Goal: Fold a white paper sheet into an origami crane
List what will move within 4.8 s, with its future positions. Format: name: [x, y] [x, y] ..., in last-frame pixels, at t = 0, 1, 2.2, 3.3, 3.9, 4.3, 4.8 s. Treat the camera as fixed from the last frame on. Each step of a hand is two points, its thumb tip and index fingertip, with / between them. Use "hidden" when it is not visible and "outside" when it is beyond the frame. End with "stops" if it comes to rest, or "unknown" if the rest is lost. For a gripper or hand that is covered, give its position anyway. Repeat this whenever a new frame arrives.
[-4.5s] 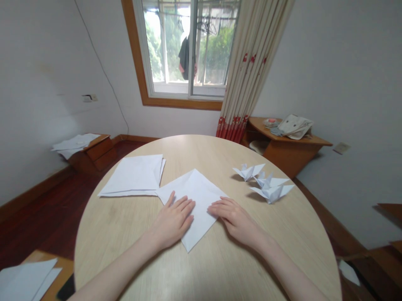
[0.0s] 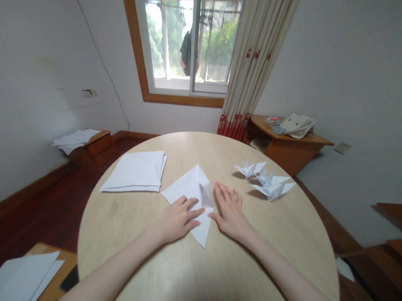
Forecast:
white origami paper sheet: [195, 199] [195, 199] [202, 201] [201, 205] stops
left hand: [200, 222]/[205, 210] [199, 222]/[206, 211] [194, 223]/[194, 198] [185, 204]/[190, 199] [177, 192]/[173, 186] [176, 195]/[172, 180] [176, 197]/[177, 182]
right hand: [213, 208]/[214, 183] [202, 238]/[207, 192] [217, 206]/[210, 201] [221, 203]/[217, 188] [224, 196]/[226, 178] [225, 198]/[229, 175] [229, 197]/[228, 177]

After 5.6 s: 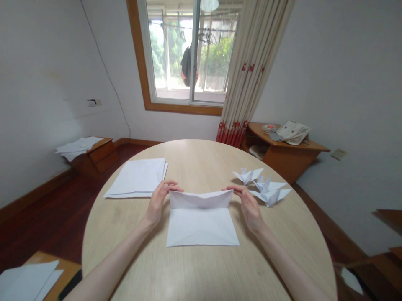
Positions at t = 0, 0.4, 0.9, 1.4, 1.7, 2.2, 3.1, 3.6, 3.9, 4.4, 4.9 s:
white origami paper sheet: [202, 216] [202, 220] [202, 225] [202, 227] [200, 227] [200, 221] stops
left hand: [166, 184]/[176, 186] [162, 184]/[181, 189] [189, 202]/[193, 204] [192, 230]/[198, 215] [192, 232]/[201, 216] [196, 225]/[202, 210] [195, 225]/[199, 208] [198, 231]/[199, 209] [196, 248]/[201, 209] [193, 244]/[200, 210] [192, 236]/[200, 214]
right hand: [242, 192]/[229, 190] [254, 190]/[233, 190] [232, 199]/[219, 207] [213, 221]/[210, 223] [210, 227]/[202, 218] [206, 224]/[199, 207] [205, 224]/[205, 204] [207, 224]/[210, 202] [208, 226]/[208, 204] [208, 247]/[207, 205] [209, 243]/[207, 206]

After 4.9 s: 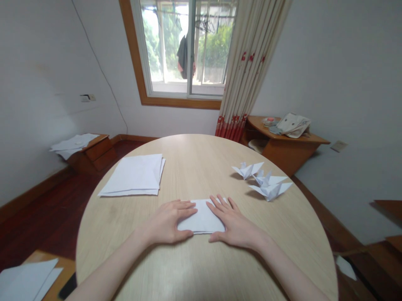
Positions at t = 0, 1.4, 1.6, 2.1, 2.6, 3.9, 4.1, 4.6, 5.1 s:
white origami paper sheet: [201, 217] [201, 220] [199, 221] [199, 221] [201, 216] [201, 207] [201, 206] [202, 205] [200, 200]
left hand: [190, 234]/[198, 211] [175, 198]/[187, 190] [176, 197]/[186, 192] [183, 205]/[190, 199] [188, 212]/[192, 205] [182, 243]/[199, 216] [181, 236]/[196, 219] [187, 216]/[190, 217] [182, 201]/[189, 196]
right hand: [208, 240]/[206, 202] [229, 199]/[219, 182] [219, 207]/[210, 198] [203, 229]/[198, 211] [210, 218]/[204, 202] [213, 238]/[208, 208] [216, 250]/[208, 211] [230, 231]/[212, 217] [226, 214]/[221, 205]

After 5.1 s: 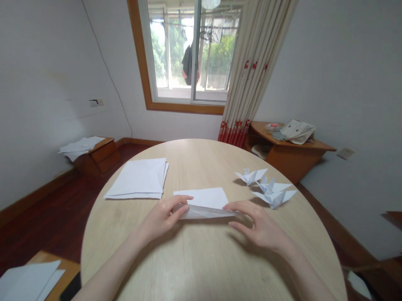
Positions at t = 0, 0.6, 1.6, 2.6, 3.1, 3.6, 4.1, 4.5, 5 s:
white origami paper sheet: [203, 206] [205, 214] [201, 214] [202, 212] [203, 212] [203, 212] [203, 209] stops
left hand: [186, 206]/[192, 201] [186, 203]/[192, 195] [201, 222]/[198, 203] [195, 229]/[193, 198] [193, 231]/[195, 197] [192, 233]/[192, 192] [190, 210]/[193, 188] [190, 207]/[196, 193] [192, 210]/[197, 200]
right hand: [230, 221]/[225, 212] [225, 209]/[217, 195] [204, 218]/[203, 200] [209, 226]/[210, 197] [212, 228]/[211, 196] [214, 223]/[211, 192] [216, 215]/[213, 191] [220, 212]/[213, 195] [221, 212]/[212, 200]

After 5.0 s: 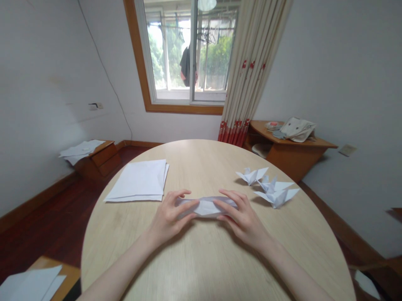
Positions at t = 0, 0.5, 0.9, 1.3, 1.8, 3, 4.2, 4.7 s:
left hand: [193, 212]/[198, 201] [194, 214]/[198, 202] [195, 216]/[195, 209] [197, 218]/[194, 215] [200, 219]/[201, 203] [177, 211]/[194, 195] [194, 209]/[202, 207] [199, 227]/[214, 212]
right hand: [222, 213]/[213, 200] [228, 209]/[220, 206] [229, 209]/[223, 211] [226, 211]/[220, 212] [225, 214]/[220, 215] [232, 210]/[228, 193] [230, 213]/[217, 211] [226, 217]/[218, 216]

